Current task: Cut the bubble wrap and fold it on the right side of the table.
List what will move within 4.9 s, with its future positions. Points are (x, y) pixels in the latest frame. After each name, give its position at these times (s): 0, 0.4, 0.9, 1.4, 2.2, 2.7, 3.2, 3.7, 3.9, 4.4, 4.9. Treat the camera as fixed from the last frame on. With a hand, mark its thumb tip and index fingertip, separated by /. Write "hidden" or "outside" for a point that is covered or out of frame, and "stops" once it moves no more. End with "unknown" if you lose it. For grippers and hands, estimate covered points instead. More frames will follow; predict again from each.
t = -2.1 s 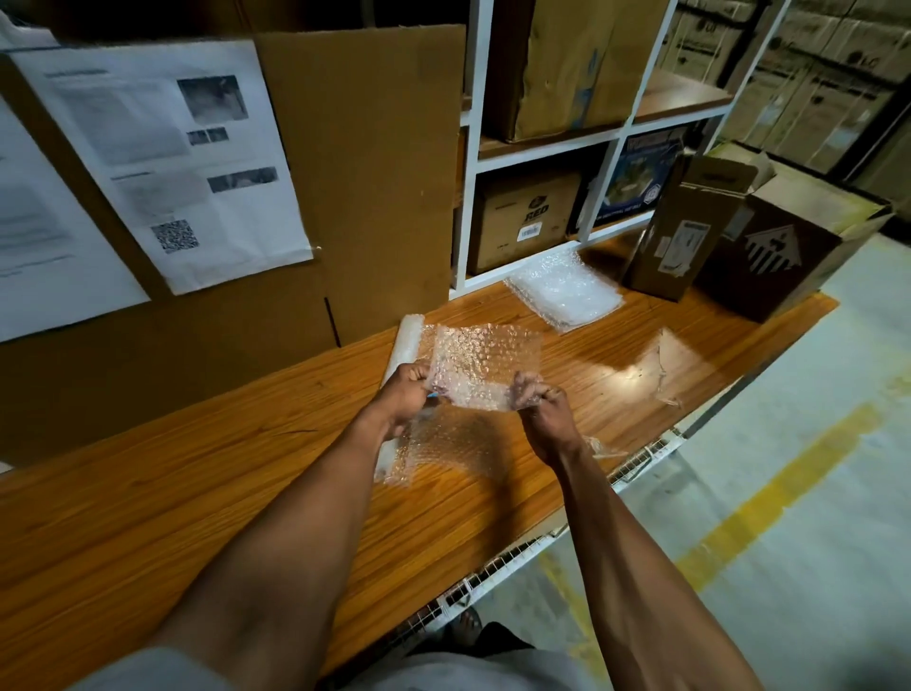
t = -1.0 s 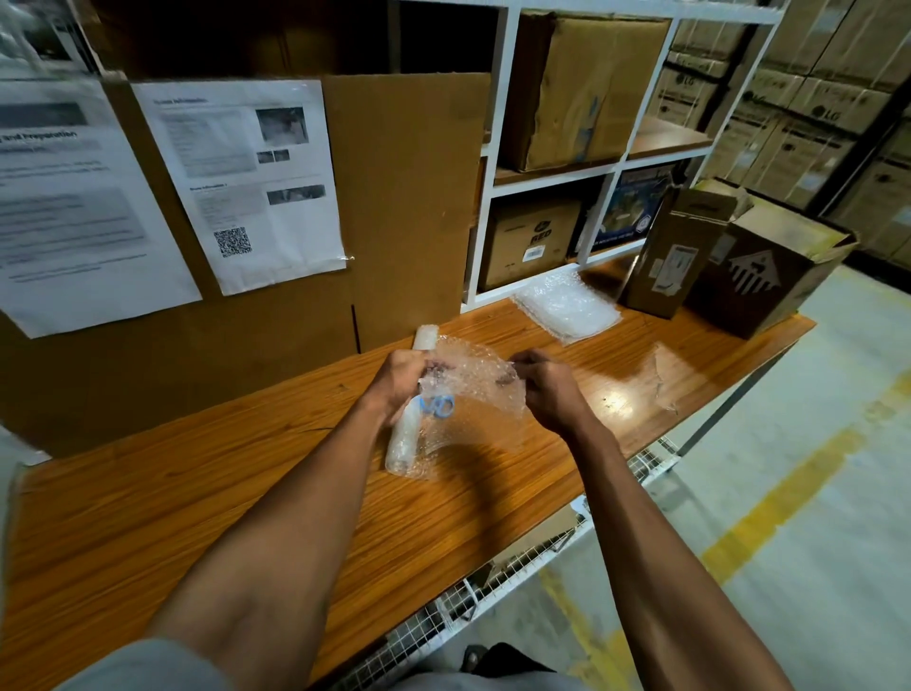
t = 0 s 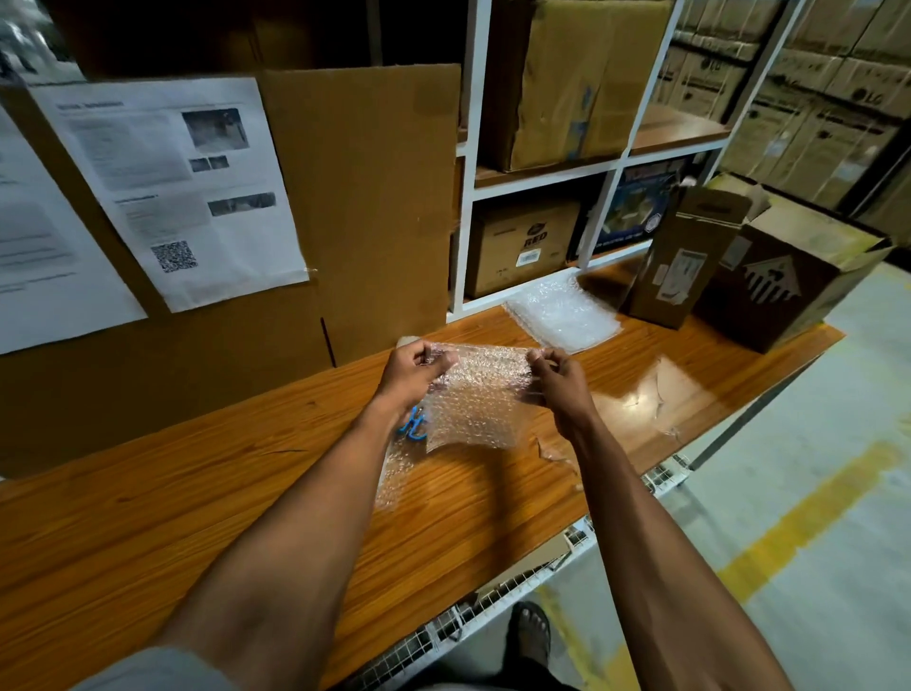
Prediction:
folded bubble wrap sheet: (478, 393) (524, 355) (565, 332) (573, 310) (567, 311) stops
left hand: (455, 356)/(444, 361) (502, 334)/(498, 324) (541, 310)/(508, 307) (550, 309)/(525, 299) (543, 299)/(526, 294) (541, 298)/(518, 282) (562, 311)/(539, 291) (557, 303)/(528, 285) (553, 298)/(528, 285) (499, 340)/(491, 332) (426, 408)/(420, 401)
right hand: (532, 354)/(530, 365) (558, 326)/(551, 335) (588, 309)/(590, 309) (596, 294)/(592, 289) (590, 288)/(592, 275) (557, 298)/(554, 281) (562, 297)/(562, 283) (579, 287)/(581, 281) (583, 299)/(580, 282) (540, 337)/(536, 325) (456, 393)/(466, 400)

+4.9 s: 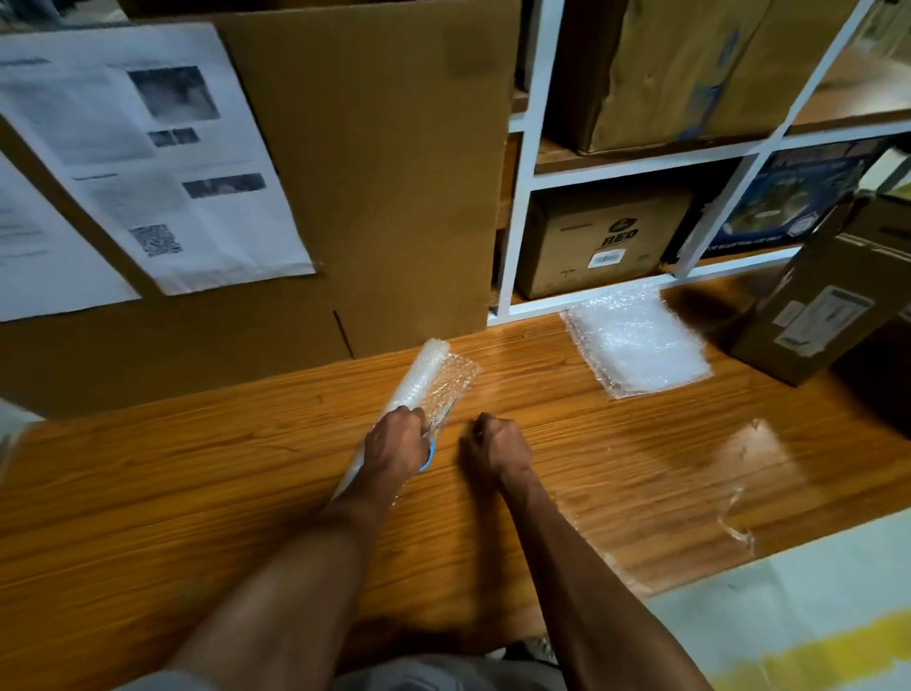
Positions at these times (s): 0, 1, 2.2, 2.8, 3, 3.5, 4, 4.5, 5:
bubble wrap roll: (397, 406) (362, 418) (350, 443) (336, 447) (337, 456) (319, 452) (300, 448) (301, 463) (301, 463)
blue-handled scissors: (428, 442) (368, 430) (378, 466) (347, 461) (360, 492) (330, 493) (303, 476) (349, 516) (368, 545)
left hand: (427, 439)/(424, 427) (350, 450)/(350, 417) (360, 498)/(365, 464) (333, 494)/(330, 468) (345, 523)/(348, 496) (312, 523)/(311, 490) (285, 514)/(273, 485) (349, 553)/(332, 551) (367, 582)/(368, 578)
right hand: (466, 428)/(479, 435) (426, 482)/(438, 479) (425, 516)/(428, 504) (447, 521)/(441, 512) (449, 517)/(449, 505) (449, 513)/(450, 511) (438, 536)/(465, 501) (397, 577)/(400, 555) (412, 570)/(413, 557)

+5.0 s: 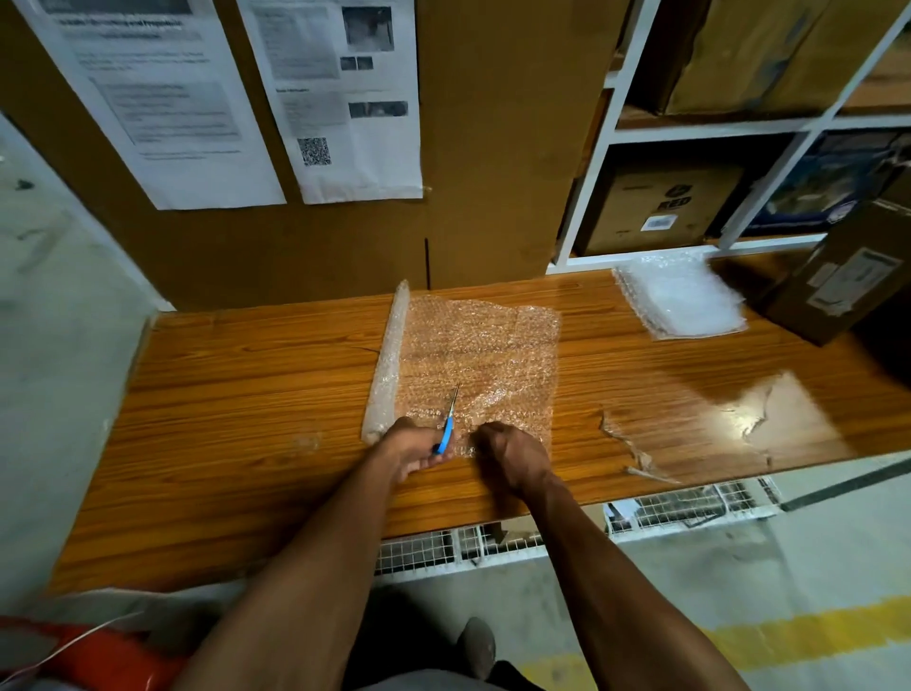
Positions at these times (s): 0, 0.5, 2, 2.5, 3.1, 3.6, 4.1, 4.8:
blue-handled scissors: (448, 423) (428, 483) (432, 479) (434, 479) (436, 462) (435, 469) (439, 454) (448, 435)
left hand: (454, 440)/(453, 442) (433, 506)/(428, 509) (435, 497)/(438, 503) (433, 495)/(437, 497) (441, 491)/(430, 484) (435, 482)/(441, 489) (433, 476)/(430, 469) (446, 455)/(451, 458)
right hand: (488, 440)/(485, 436) (484, 436)/(484, 447) (483, 458)/(460, 420) (485, 460)/(458, 423) (470, 463)/(460, 428) (462, 443)/(475, 409) stops

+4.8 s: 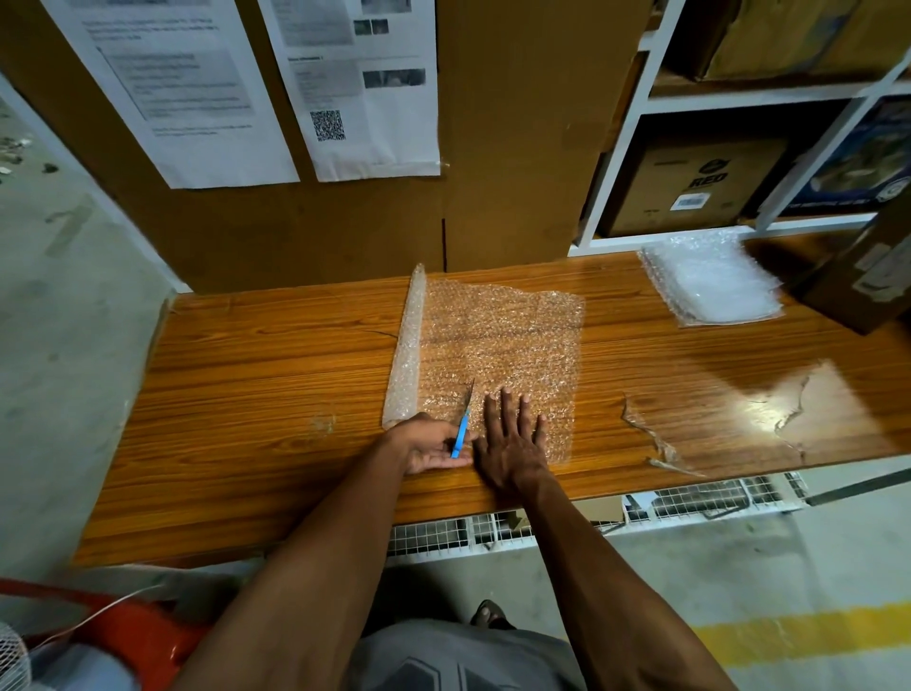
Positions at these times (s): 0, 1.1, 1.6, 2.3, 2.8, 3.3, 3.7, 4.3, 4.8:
blue-handled scissors: (464, 422) (467, 405) (467, 404) (469, 398) (472, 390) (474, 396) (474, 398) (478, 390) (487, 384)
left hand: (462, 442)/(468, 444) (468, 418)/(478, 423) (470, 427)/(475, 430) (469, 417)/(477, 422) (480, 398)/(481, 410) (474, 413)/(479, 418) (476, 417)/(479, 420) (478, 409)/(483, 411) (490, 392)/(494, 397)
right hand: (477, 433)/(495, 395) (476, 435)/(490, 397) (477, 436)/(491, 396) (491, 412)/(510, 379) (490, 415)/(515, 380) (490, 415)/(528, 384) (491, 417)/(531, 384) stops

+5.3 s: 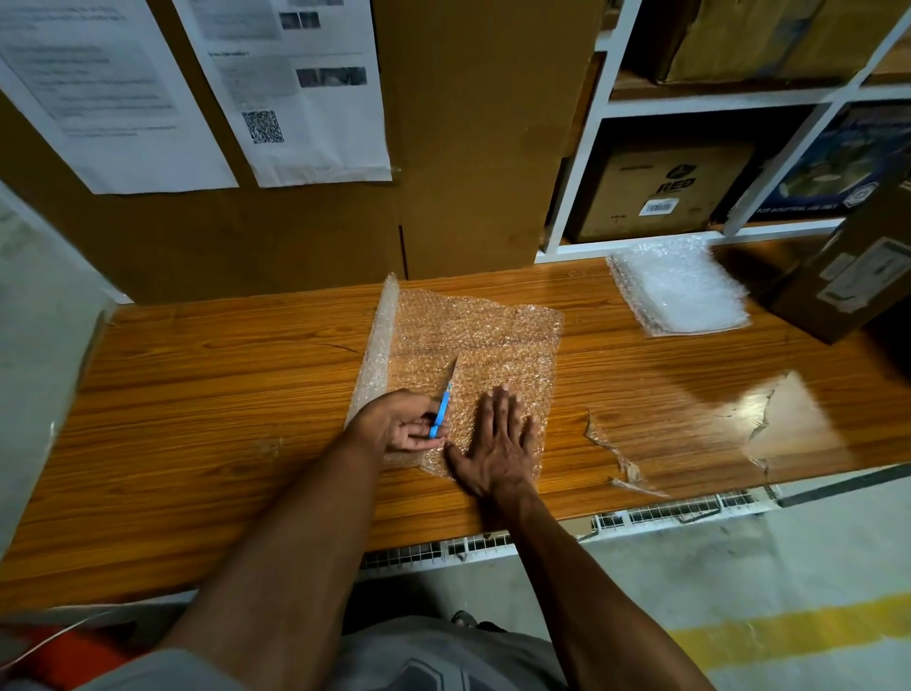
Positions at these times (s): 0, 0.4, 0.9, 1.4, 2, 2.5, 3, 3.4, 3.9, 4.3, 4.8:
blue-handled scissors: (444, 400) (445, 380) (442, 379) (451, 361) (456, 351) (460, 340) (468, 327) (464, 328) (474, 316) (477, 316) (477, 308)
left hand: (446, 412)/(452, 415) (446, 391)/(451, 398) (438, 394)/(447, 396) (449, 373)/(460, 373) (453, 366)/(459, 371) (458, 356)/(466, 358) (468, 337)/(475, 340) (465, 341)/(471, 342) (475, 325)/(478, 334) (475, 332)/(481, 335) (473, 328)/(479, 328)
right hand: (446, 441)/(492, 393) (442, 442)/(472, 388) (453, 417)/(472, 387) (469, 393)/(490, 362) (469, 393)/(492, 360) (465, 388)/(503, 361) stops

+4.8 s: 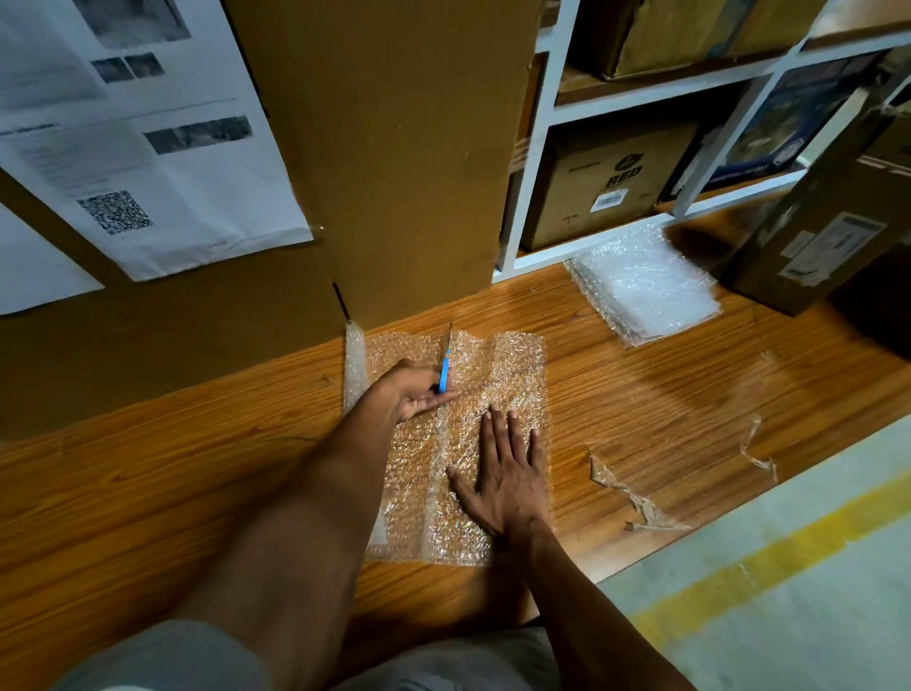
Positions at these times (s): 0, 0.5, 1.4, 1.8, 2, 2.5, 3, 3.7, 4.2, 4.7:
folded bubble wrap sheet: (492, 439) (492, 439) (492, 439) (497, 444) (499, 443) (500, 447) (488, 395) (491, 379) (488, 371) (490, 369)
blue-handled scissors: (446, 362) (407, 391) (393, 416) stops
left hand: (447, 388)/(452, 383) (410, 417)/(394, 407) (463, 435)/(445, 424) (455, 426)/(453, 417) (458, 426)/(448, 404) (470, 417)/(461, 401) (447, 383)/(462, 371) (415, 360)/(446, 362) (439, 354)/(444, 331) (443, 355)/(444, 321)
right hand: (451, 467)/(492, 414) (454, 467)/(493, 416) (549, 437)/(571, 414) (530, 414)/(533, 420) (517, 415)/(518, 399) (527, 406)/(510, 410) (541, 388)/(523, 386) (547, 359)/(527, 346) (549, 344)/(542, 329) (548, 355)/(539, 329)

